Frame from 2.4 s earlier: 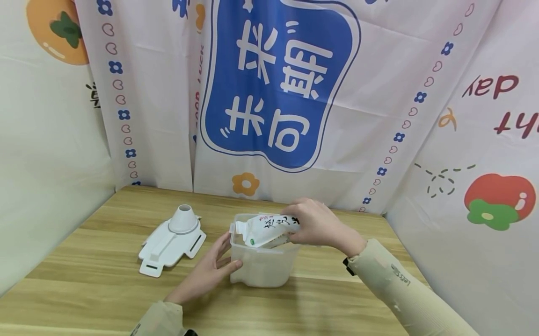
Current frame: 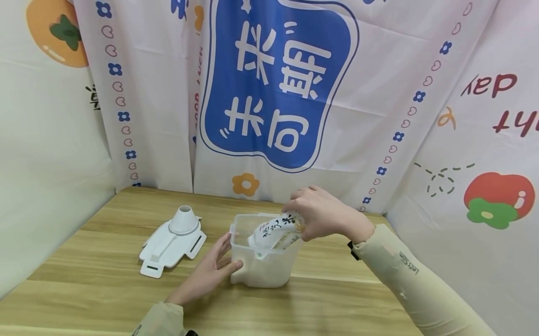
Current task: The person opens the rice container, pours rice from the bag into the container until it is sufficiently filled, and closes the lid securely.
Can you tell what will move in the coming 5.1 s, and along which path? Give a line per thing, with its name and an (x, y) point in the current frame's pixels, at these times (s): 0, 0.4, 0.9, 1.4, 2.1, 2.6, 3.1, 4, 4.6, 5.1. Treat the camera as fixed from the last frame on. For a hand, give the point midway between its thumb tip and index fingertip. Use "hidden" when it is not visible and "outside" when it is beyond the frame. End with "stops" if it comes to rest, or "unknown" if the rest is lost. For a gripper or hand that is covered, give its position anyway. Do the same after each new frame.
white printed rice bag: (277, 231) (275, 230) (273, 224) (273, 224) (273, 229) (279, 230) (278, 226) (292, 215) (309, 212) (334, 212)
right hand: (286, 225) (286, 222) (285, 216) (284, 218) (287, 224) (292, 227) (292, 223) (302, 222) (307, 223) (327, 225)

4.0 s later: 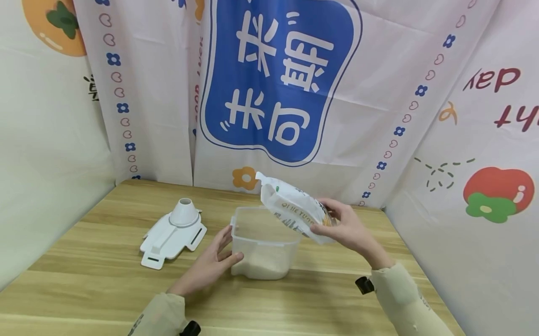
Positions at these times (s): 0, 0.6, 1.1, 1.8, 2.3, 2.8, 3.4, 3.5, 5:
white printed rice bag: (294, 208) (310, 206) (335, 206) (355, 222) (367, 234) (370, 243) (366, 247) (366, 247) (367, 253)
right hand: (303, 216) (308, 216) (327, 219) (345, 235) (359, 244) (362, 248) (356, 251) (356, 249) (280, 242)

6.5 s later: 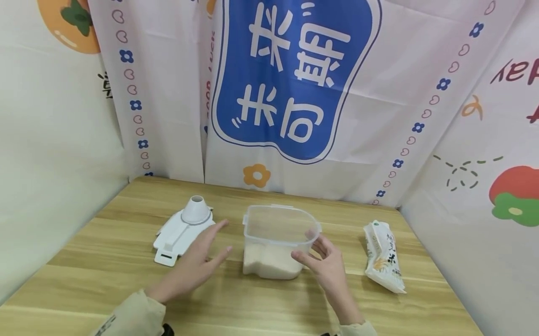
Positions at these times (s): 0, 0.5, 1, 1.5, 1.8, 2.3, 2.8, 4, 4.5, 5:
white lid with cone spout: (185, 230) (185, 230) (185, 230) (191, 229) (191, 229) (190, 231) (190, 229) (201, 207) (213, 199) (227, 190)
left hand: (223, 232) (173, 225) (180, 221) (179, 224) (177, 223) (176, 222) (176, 222) (183, 204) (193, 198) (207, 188)

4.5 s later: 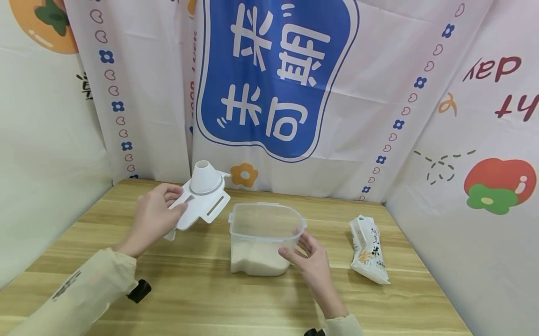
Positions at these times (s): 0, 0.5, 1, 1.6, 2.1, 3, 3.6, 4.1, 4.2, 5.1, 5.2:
white lid with cone spout: (198, 199) (212, 189) (226, 183) (247, 184) (261, 195) (268, 217) stops
left hand: (177, 199) (191, 188) (205, 181) (223, 183) (238, 190) (252, 208) stops

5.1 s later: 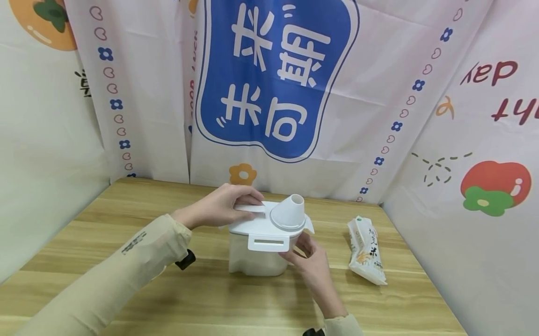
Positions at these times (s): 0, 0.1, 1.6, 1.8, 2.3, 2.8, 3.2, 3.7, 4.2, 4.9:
left hand: (252, 210) (252, 210) (225, 202) (219, 207) (224, 216) stops
right hand: (279, 239) (278, 239) (282, 216) stops

